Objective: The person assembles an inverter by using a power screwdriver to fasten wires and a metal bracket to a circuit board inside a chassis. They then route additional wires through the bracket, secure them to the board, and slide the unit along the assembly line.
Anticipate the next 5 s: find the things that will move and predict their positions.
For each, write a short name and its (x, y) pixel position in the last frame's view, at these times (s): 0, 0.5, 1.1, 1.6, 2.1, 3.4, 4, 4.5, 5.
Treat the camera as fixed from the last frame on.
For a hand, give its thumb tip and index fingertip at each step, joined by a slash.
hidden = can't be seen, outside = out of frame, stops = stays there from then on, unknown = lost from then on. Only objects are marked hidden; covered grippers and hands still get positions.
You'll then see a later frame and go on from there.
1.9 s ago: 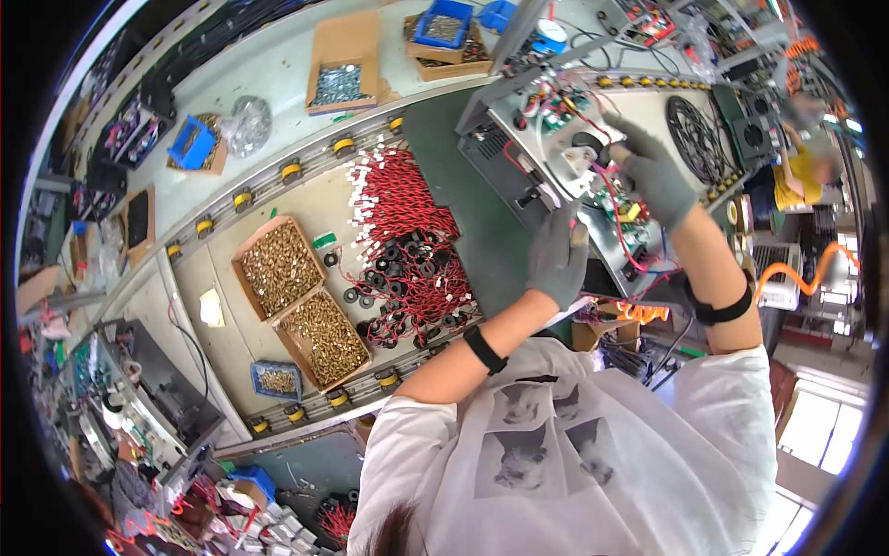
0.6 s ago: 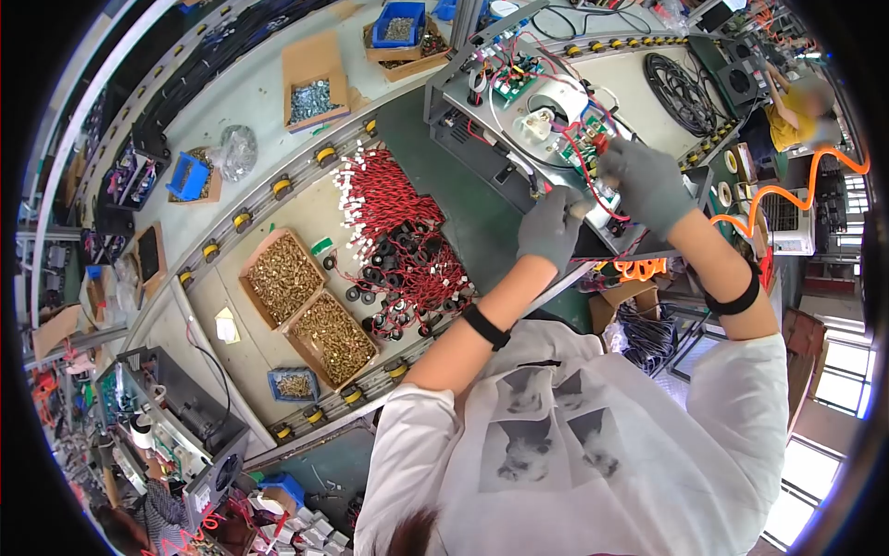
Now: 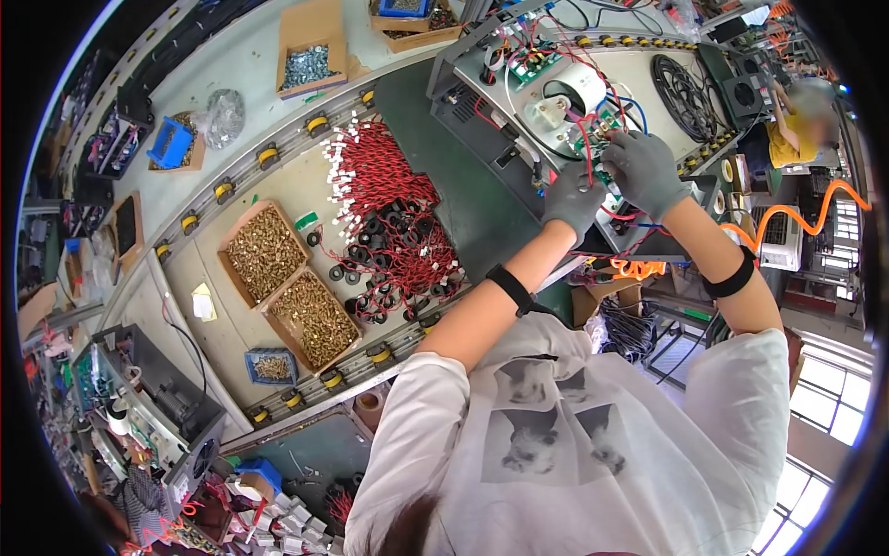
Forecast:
inverter chassis with dense red wiring: (558, 125) (558, 125) (558, 125) (558, 125) (558, 125) (628, 109) (730, 118) stops
dark green pallet: (472, 195) (472, 195) (472, 195) (473, 199) (518, 214) (537, 177) (681, 137) stops
left hand: (601, 185)/(591, 170) (601, 185)/(593, 170) (599, 187)/(592, 173) (500, 285)/(503, 270) (444, 232)/(436, 216) (521, 255)/(488, 239) (610, 223)/(603, 223) (322, 389)/(311, 383) (289, 438)/(272, 439)
right hand: (614, 166)/(614, 161) (610, 159)/(615, 161) (611, 168)/(604, 162) (613, 244)/(603, 210) (606, 256)/(610, 239) (659, 200)/(688, 159) (617, 240)/(631, 200) (499, 304)/(474, 287) (387, 287)/(366, 281)

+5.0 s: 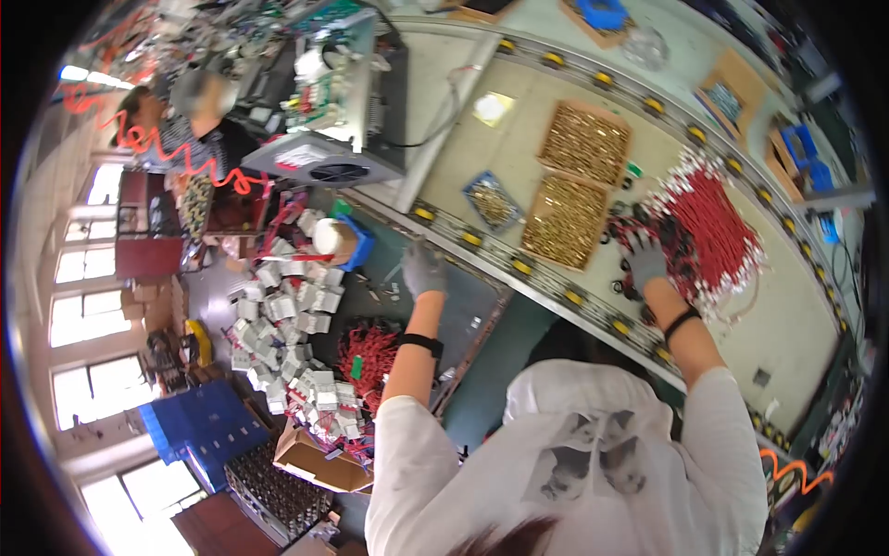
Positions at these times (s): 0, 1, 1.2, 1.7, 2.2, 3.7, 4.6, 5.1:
inverter chassis with green boards and white capacitor: (333, 97) (351, 95) (366, 96) (465, 113) (631, 202) (751, 284) (731, 268) (731, 268)
light gray pallet: (431, 111) (448, 100) (467, 104) (478, 144) (556, 203) (633, 224) (627, 206) (627, 206)
left hand: (437, 253)/(423, 236) (447, 198)/(425, 194) (463, 205)/(444, 204) (571, 267)/(547, 251) (597, 339)/(594, 329) (647, 308)/(653, 289) (730, 339)/(740, 329) (705, 346)/(702, 342)
right hand: (631, 269)/(622, 249) (645, 331)/(641, 311) (642, 322)/(639, 304) (579, 250)/(572, 219) (681, 292)/(684, 284) (702, 393)/(718, 377) (730, 356)/(740, 343) (725, 360)/(728, 353)

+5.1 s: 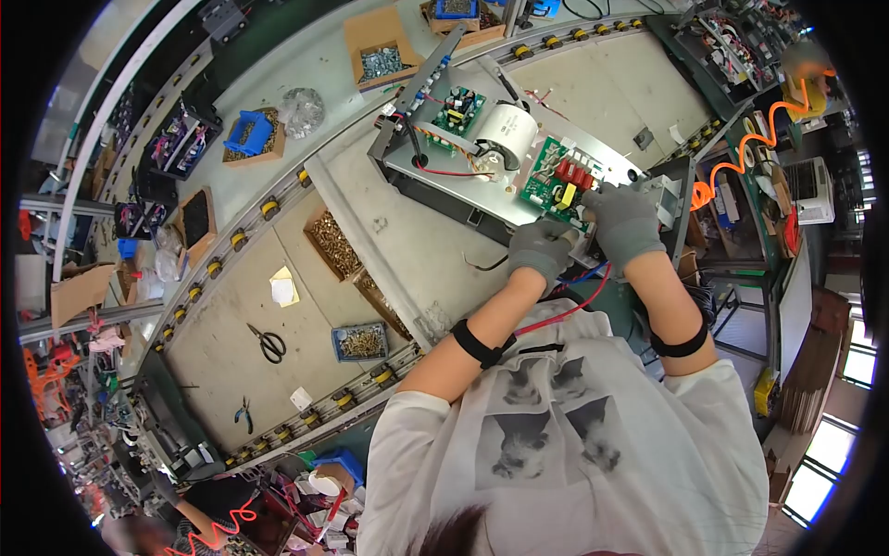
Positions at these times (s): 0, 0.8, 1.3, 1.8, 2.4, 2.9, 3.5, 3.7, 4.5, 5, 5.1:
left hand: (573, 230)/(569, 229) (584, 231)/(576, 223) (582, 235)/(568, 235) (580, 222)/(570, 231) (525, 184)/(519, 182) (527, 186)/(534, 201) (543, 213)/(538, 208) (544, 216)/(527, 200) (550, 216)/(534, 204) (536, 217)/(527, 206) (505, 203)/(494, 188)
right hand: (597, 215)/(593, 207) (591, 221)/(596, 215) (588, 224)/(590, 226) (579, 170)/(577, 157) (546, 185)/(534, 173) (556, 189)/(543, 185) (561, 195)/(549, 191) (557, 191)/(553, 189) (550, 208)/(552, 192) (540, 189)/(545, 182) (514, 168)/(519, 156)

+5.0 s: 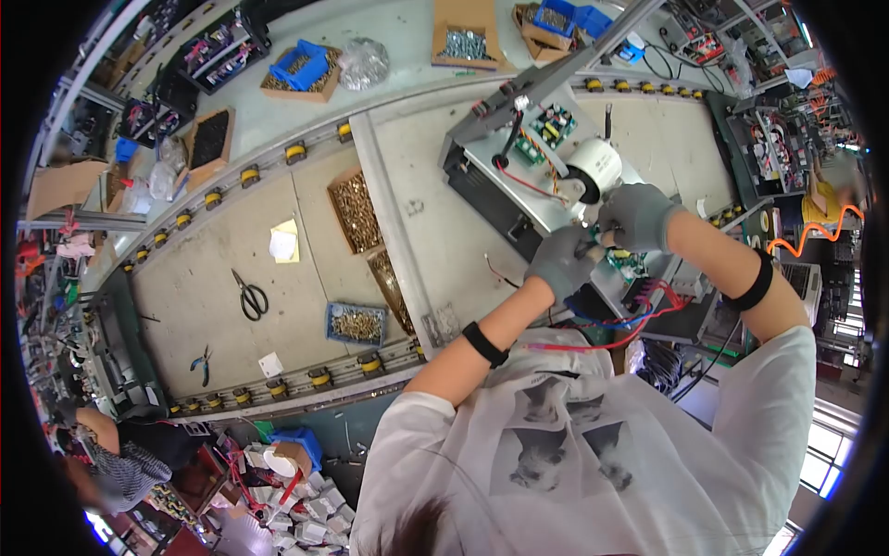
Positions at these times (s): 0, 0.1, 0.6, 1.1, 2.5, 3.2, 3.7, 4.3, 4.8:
left hand: (593, 256)/(586, 242) (577, 235)/(569, 217) (525, 159)/(514, 140) (525, 166)/(515, 156) (531, 115)/(525, 94) (540, 104)/(531, 83) (542, 102)/(533, 83) (479, 181)/(459, 165) (508, 174)/(501, 163)
right hand: (611, 233)/(616, 227) (600, 206)/(604, 195) (551, 191)/(549, 183) (561, 115)/(558, 108) (542, 111)/(541, 106) (550, 103)/(546, 97) (554, 107)/(550, 104) (544, 163)/(540, 149) (543, 163)/(535, 148)

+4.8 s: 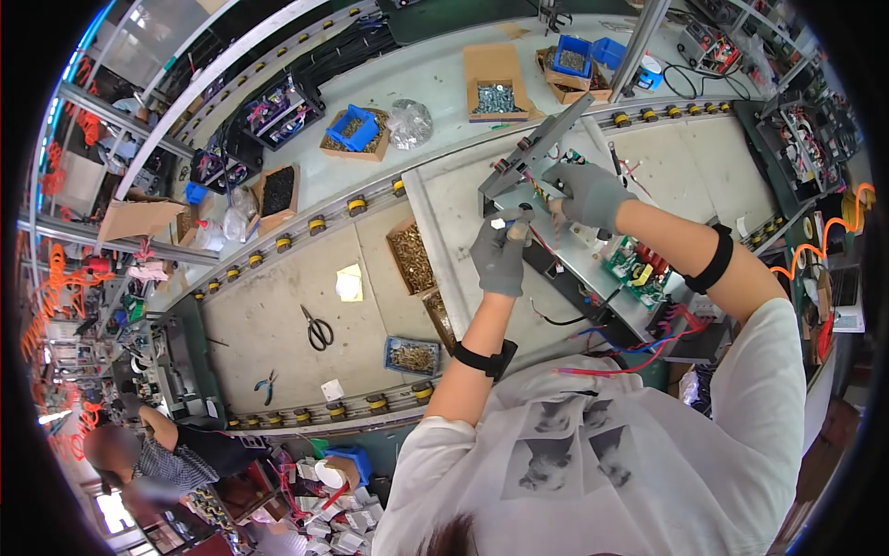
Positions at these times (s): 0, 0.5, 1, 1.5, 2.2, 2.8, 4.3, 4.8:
left hand: (523, 222)/(518, 212) (513, 201)/(517, 202) (515, 218)/(517, 213) (552, 244)/(525, 234) (507, 221)/(506, 214) (554, 214)/(537, 204) (535, 194)/(528, 186) (541, 205)/(536, 195)
right hand: (556, 208)/(551, 194) (544, 198)/(551, 193) (557, 224)/(536, 225) (550, 229)/(543, 228) (533, 217)/(536, 210) (567, 171)/(563, 170) (562, 151)/(564, 143) (571, 143)/(563, 137)

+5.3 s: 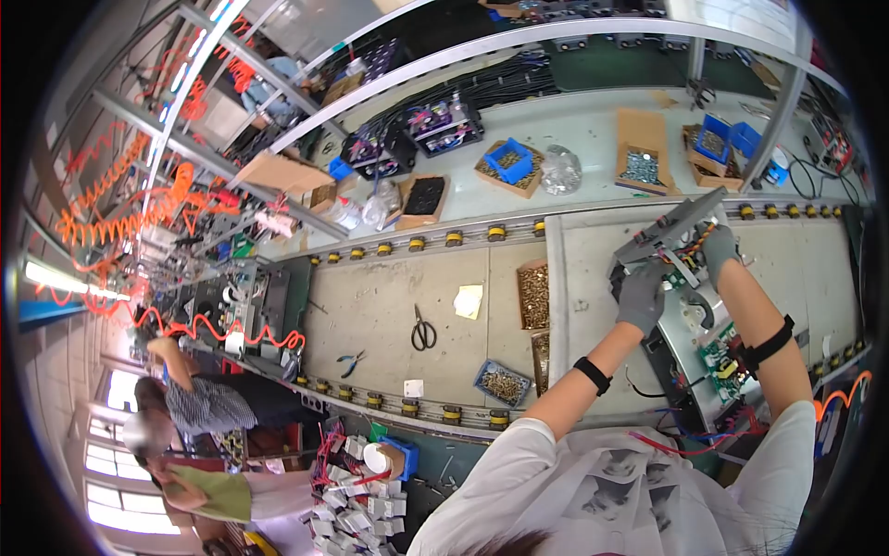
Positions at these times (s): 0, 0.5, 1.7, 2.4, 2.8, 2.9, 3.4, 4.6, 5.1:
left hand: (657, 287)/(665, 267) (657, 288)/(661, 265) (666, 238)/(652, 235) (664, 234)/(651, 230) (665, 232)/(651, 230) (665, 233)/(651, 231) (671, 239)/(654, 237) (653, 274)/(639, 261) (666, 279)/(659, 266)
right hand: (703, 228)/(697, 230) (714, 222)/(705, 229) (681, 238)/(694, 233) (681, 235)/(690, 238) (681, 240)/(689, 236) (682, 238)/(688, 236) (682, 236)/(689, 232) (682, 250)/(691, 231) (672, 260)/(673, 255)

